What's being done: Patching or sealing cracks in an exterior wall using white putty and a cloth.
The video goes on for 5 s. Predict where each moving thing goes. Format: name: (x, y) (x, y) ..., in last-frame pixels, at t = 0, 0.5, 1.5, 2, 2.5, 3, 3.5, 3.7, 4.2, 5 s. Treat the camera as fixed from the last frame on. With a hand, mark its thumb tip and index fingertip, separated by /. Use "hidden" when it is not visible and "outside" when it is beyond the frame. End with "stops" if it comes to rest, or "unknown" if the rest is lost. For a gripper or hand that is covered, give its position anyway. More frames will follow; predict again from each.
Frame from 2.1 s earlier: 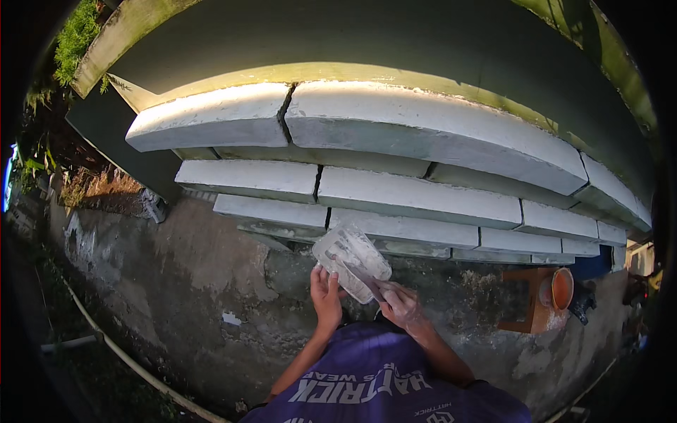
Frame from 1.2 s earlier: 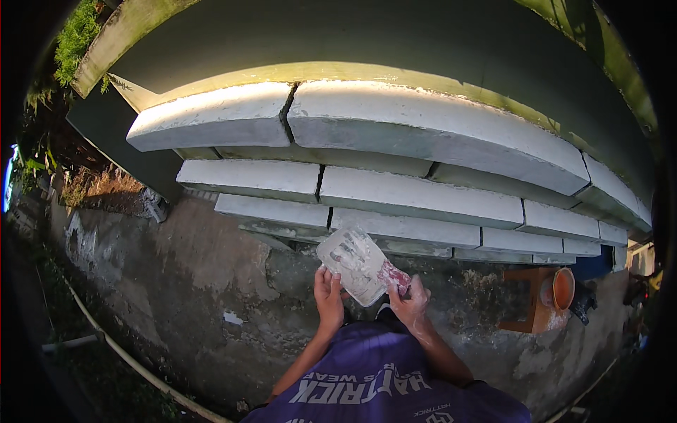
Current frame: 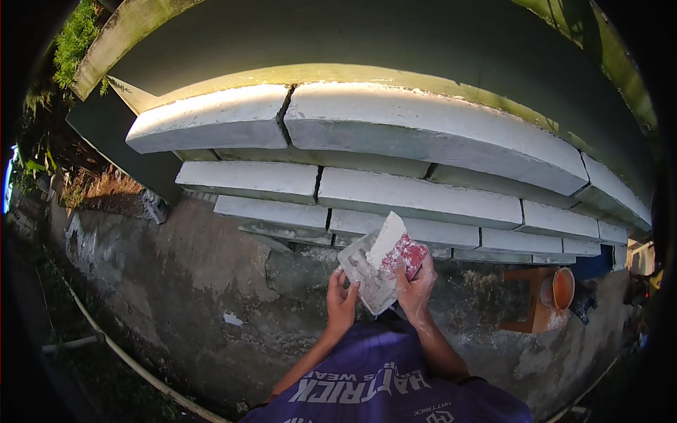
clear plastic putty tub: (369, 273) (359, 266) (400, 303) (457, 330) (511, 345) (543, 333) (572, 309) (575, 306) (572, 323) (576, 306)
red putty scraper: (398, 251) (389, 282) (437, 328) (489, 351) (538, 361) (567, 335) (593, 307) (584, 305) (578, 311) (580, 300)
left hand: (356, 282)/(345, 267) (340, 277)/(333, 265) (379, 301)/(382, 292) (442, 327)/(441, 322) (502, 342)/(498, 334) (538, 328)/(536, 321) (567, 303)/(566, 300) (571, 303)/(569, 299) (570, 330)/(567, 323) (576, 308)/(571, 302)
right hand: (399, 260)/(405, 252) (391, 291)/(396, 283) (434, 340)/(441, 337) (485, 362)/(495, 357) (536, 368)/(541, 362) (564, 341)/(569, 333) (595, 310)/(595, 304) (610, 301)/(604, 295) (599, 263)/(603, 250) (593, 240)/(598, 225)

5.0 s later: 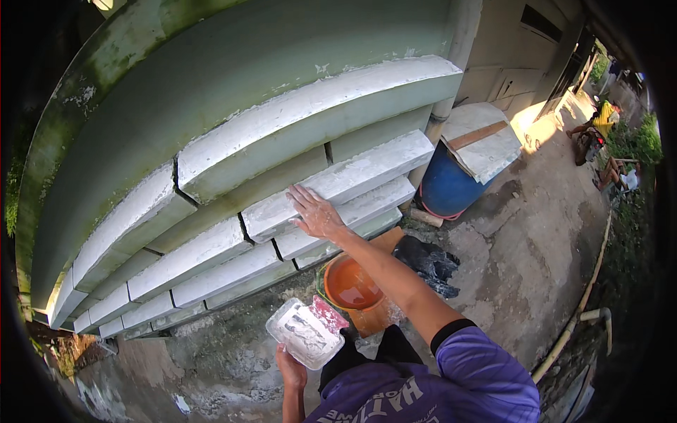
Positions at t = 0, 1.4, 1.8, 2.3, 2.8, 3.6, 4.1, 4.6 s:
clear plastic putty tub: (305, 333) (319, 335) (296, 337) (298, 332) (328, 322) (323, 324) (299, 337) (291, 335)
red putty scraper: (327, 315) (333, 310) (311, 312) (315, 308) (346, 298) (340, 298) (313, 311) (305, 309)
left hand: (281, 344)/(288, 330) (302, 353)/(302, 341) (279, 354)/(277, 341) (277, 349)/(282, 335) (308, 340)/(312, 327) (305, 342)/(305, 331) (282, 354)/(282, 343) (274, 352)/(274, 340)
right hand: (291, 222)/(290, 194) (440, 157)/(463, 158) (257, 239)/(252, 217) (341, 196)/(336, 174) (398, 154)/(402, 141) (428, 147)/(440, 146) (271, 236)/(267, 213) (285, 225)/(282, 200)

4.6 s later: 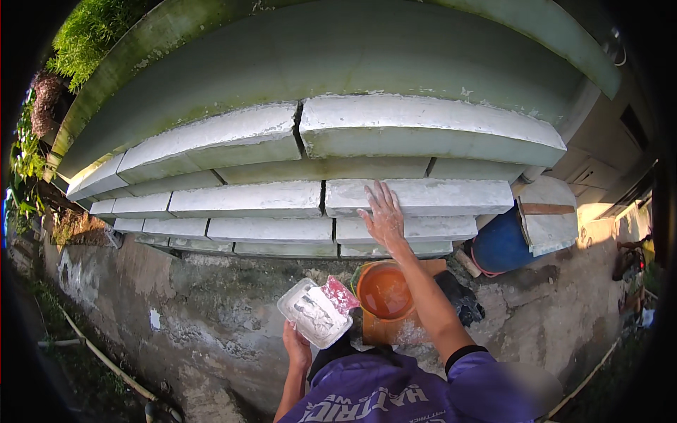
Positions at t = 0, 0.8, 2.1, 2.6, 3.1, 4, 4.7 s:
clear plastic putty tub: (314, 313) (351, 314) (377, 298) (378, 298) (377, 299) (332, 314) (302, 312)
red putty scraper: (340, 295) (374, 296) (400, 288) (401, 289) (401, 292) (400, 224) (353, 193)
left hand: (291, 321)/(295, 311) (326, 323)/(331, 314) (353, 306)/(352, 299) (354, 303)/(353, 294) (352, 302)/(352, 295) (311, 323)/(312, 317) (280, 319)/(284, 314)
right hand: (360, 211)/(368, 188) (491, 206)/(497, 192) (408, 286)/(410, 282) (409, 285)/(409, 284) (408, 286)/(407, 285) (410, 235)/(408, 221) (351, 215)/(341, 201)

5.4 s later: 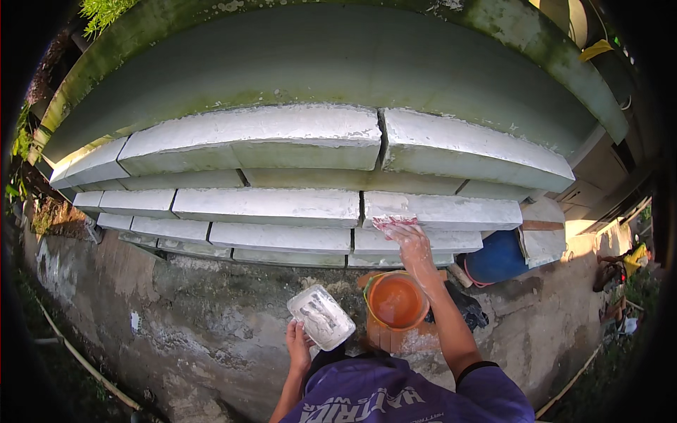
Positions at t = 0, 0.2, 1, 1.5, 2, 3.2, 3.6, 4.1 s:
red putty scraper: (394, 222) (406, 198) (393, 222) (395, 219) (417, 209) (392, 208) (393, 231) (400, 227)
right hand: (403, 240)/(390, 230) (413, 222)/(399, 205) (397, 246)/(384, 232) (407, 218)/(407, 222) (424, 221)/(428, 214) (395, 238)/(385, 226) (403, 248)/(387, 232) (418, 245)/(403, 228)

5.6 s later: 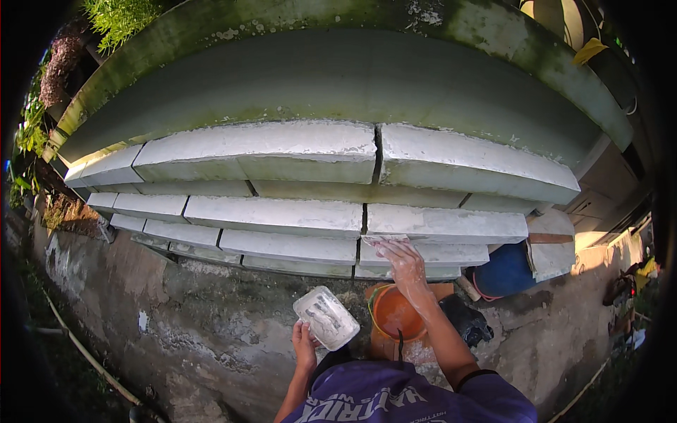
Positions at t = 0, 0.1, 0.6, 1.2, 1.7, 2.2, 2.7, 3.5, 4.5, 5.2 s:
clear plastic putty tub: (326, 318) (328, 319) (353, 297) (401, 304) (420, 315) (432, 326) (379, 338) (309, 329) (322, 325) (344, 332)
red putty scraper: (386, 240) (393, 219) (406, 272) (417, 308) (432, 319) (444, 332) (442, 299) (391, 233) (403, 241) (418, 217)
left hand: (305, 324)/(305, 318) (307, 324)/(307, 318) (329, 305)/(328, 296) (380, 314)/(377, 303) (403, 325)/(400, 315) (412, 338)/(409, 328) (358, 349)/(357, 340) (289, 335)/(290, 330) (301, 331)/(301, 324) (324, 342)/(320, 336)
right hand: (394, 257)/(380, 242) (394, 243)/(381, 228) (417, 272)/(417, 267) (426, 303)/(428, 296) (438, 313)/(438, 303) (453, 318)/(453, 310) (455, 296)/(454, 287) (394, 259)/(382, 241) (401, 253)/(393, 240) (411, 232)/(405, 220)

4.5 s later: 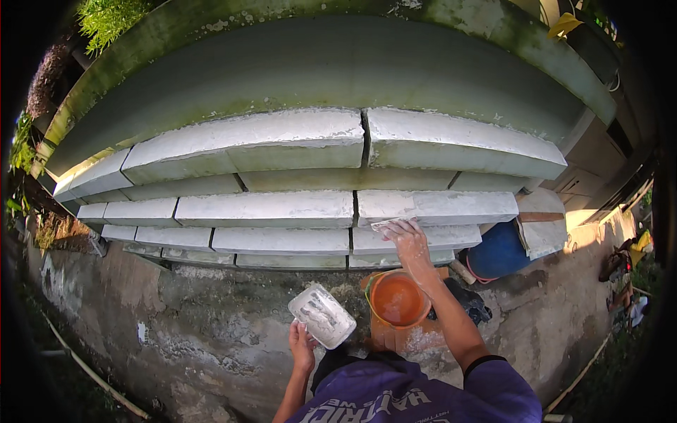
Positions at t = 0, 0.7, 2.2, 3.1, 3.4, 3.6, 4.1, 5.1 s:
clear plastic putty tub: (322, 316) (344, 322) (332, 324) (336, 320) (332, 324) (334, 322) (341, 321) (331, 329)
red putty scraper: (395, 225) (408, 201) (376, 211) (384, 204) (398, 203) (405, 210) (405, 212) (372, 221)
left hand: (301, 325)/(300, 317) (324, 334)/(321, 328) (313, 338)/(308, 332) (317, 334)/(313, 328) (314, 338)/(310, 332) (316, 336)/(312, 330) (323, 336)/(319, 330) (315, 345)/(311, 339)
right hand: (394, 237)/(385, 225) (403, 215)/(395, 204) (372, 228)/(363, 216) (377, 224)/(367, 210) (395, 224)/(384, 213) (401, 226)/(393, 215) (403, 227)/(392, 215) (371, 242)/(359, 231)

